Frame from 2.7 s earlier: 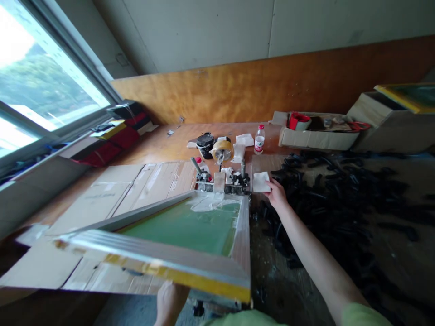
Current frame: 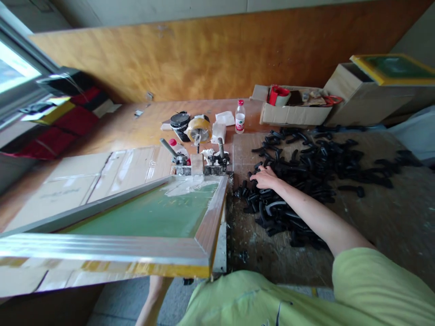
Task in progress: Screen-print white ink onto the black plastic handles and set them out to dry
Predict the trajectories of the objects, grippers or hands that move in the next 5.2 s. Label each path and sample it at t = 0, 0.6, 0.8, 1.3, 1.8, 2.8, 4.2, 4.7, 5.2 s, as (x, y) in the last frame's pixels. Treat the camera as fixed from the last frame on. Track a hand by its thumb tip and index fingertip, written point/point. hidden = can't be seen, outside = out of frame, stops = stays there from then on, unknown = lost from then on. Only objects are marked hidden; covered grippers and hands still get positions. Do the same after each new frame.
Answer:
screen printing frame with green mesh: (153, 220) (153, 220) (153, 220) (153, 220) (153, 220) (152, 253) (131, 274) (95, 247) (95, 247)
small wooden squeegee: (197, 165) (197, 165) (197, 165) (197, 165) (197, 165) (197, 165) (169, 188) (149, 192) (149, 192)
black plastic handle: hidden hidden hidden hidden (193, 214) hidden hidden (180, 217) (106, 277)
right hand: (259, 184)/(252, 182) (276, 191)/(269, 188) (279, 194)/(270, 191) (234, 201)/(235, 196) (200, 212)/(199, 203) (223, 200)/(218, 189) (193, 181)/(186, 166) (188, 229)/(188, 224) (269, 209)/(263, 202)

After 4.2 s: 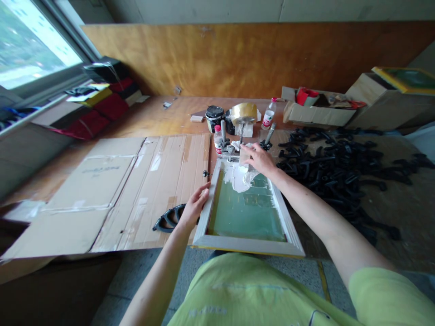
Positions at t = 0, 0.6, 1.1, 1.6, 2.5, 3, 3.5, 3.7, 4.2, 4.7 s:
screen printing frame with green mesh: (246, 206) (258, 166) (258, 166) (258, 166) (258, 166) (258, 166) (249, 201) (244, 207) stops
small wooden squeegee: (245, 155) (249, 149) (249, 149) (249, 149) (249, 149) (249, 149) (249, 149) (249, 149) (241, 178) (241, 189)
row of nested black plastic handles: (169, 219) (169, 219) (169, 219) (169, 219) (179, 218) (167, 223) stops
black plastic handle: hidden (238, 187) (159, 241) (159, 231) (154, 232) stops
black plastic handle: hidden hidden hidden hidden (274, 180) (241, 189) hidden hidden hidden hidden
left hand: (210, 191)/(211, 186) (224, 194)/(229, 196) (164, 236)/(168, 242) (162, 235)/(166, 241) (172, 212)/(177, 217) (195, 176)/(201, 176) (201, 180)/(212, 180) (211, 196)/(212, 189) (215, 203)/(213, 195) (215, 202)/(213, 195)
right hand: (247, 158)/(243, 144) (241, 200)/(240, 196) (309, 190)/(301, 185) (313, 183)/(308, 179) (278, 179)/(270, 180) (242, 194)/(236, 185) unknown

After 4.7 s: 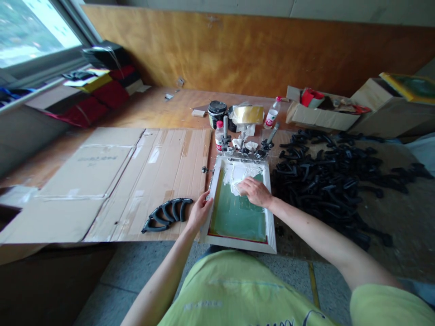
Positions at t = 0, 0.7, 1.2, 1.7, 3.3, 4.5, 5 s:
screen printing frame with green mesh: (241, 204) (268, 164) stops
small wooden squeegee: (241, 187) (247, 145) stops
row of nested black plastic handles: (168, 214) (168, 214) (168, 214) (154, 218) (154, 132) (158, 133) (158, 133)
black plastic handle: hidden (245, 186) (200, 216) hidden hidden (187, 205) (187, 205)
left hand: (213, 199)/(211, 192) (200, 149)/(210, 150) (193, 212)/(203, 217) (148, 233)/(160, 240) (161, 138)/(161, 138) unknown
right hand: (246, 188)/(241, 189) (262, 181)/(260, 176) (205, 220)/(200, 217) (170, 221)/(173, 216) (163, 138)/(166, 138) (258, 197)/(254, 193) (311, 220)/(321, 215)

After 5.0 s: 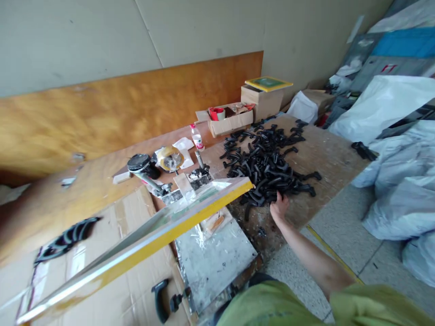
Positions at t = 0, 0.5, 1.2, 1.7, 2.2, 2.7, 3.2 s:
screen printing frame with green mesh: (167, 226) (167, 226) (167, 226) (172, 227) (193, 243) (205, 252) (205, 254)
small wooden squeegee: (184, 186) (184, 186) (184, 186) (184, 186) (191, 198) (203, 228) (204, 228)
black plastic handle: hidden (260, 193) (207, 222) (208, 223) hidden hidden hidden
right hand: (274, 201)/(277, 193) (261, 197)/(259, 188) (211, 224)/(207, 224) (218, 208)/(210, 202) (193, 205)/(188, 200) (207, 226)/(205, 229) (204, 228)/(200, 230)

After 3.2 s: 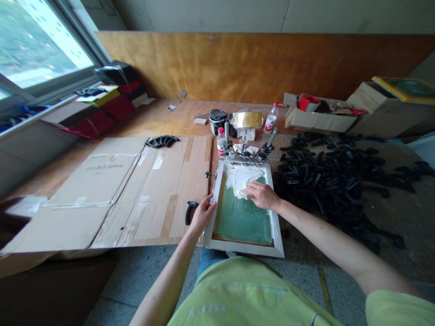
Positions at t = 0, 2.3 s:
small wooden squeegee: (245, 192) (247, 160)
right hand: (246, 192)/(242, 191) (262, 166)/(263, 153)

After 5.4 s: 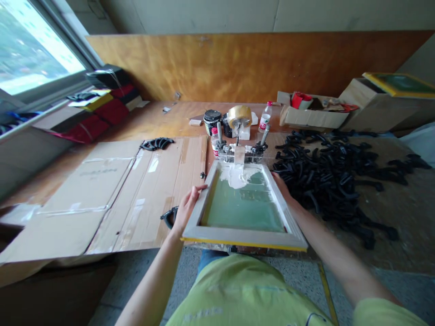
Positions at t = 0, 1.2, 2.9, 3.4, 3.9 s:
screen printing frame with green mesh: (242, 204) (240, 207) (245, 160) (243, 202) (239, 205)
small wooden squeegee: (239, 155) (237, 178) (240, 151) (240, 151) (237, 180)
left hand: (198, 188)/(206, 187) (210, 203)/(208, 195) (180, 191)/(183, 197) (198, 184)/(207, 183) (211, 205)/(208, 198)
right hand: (260, 180)/(261, 179) (239, 184)/(233, 179) (250, 190)/(248, 186) unknown

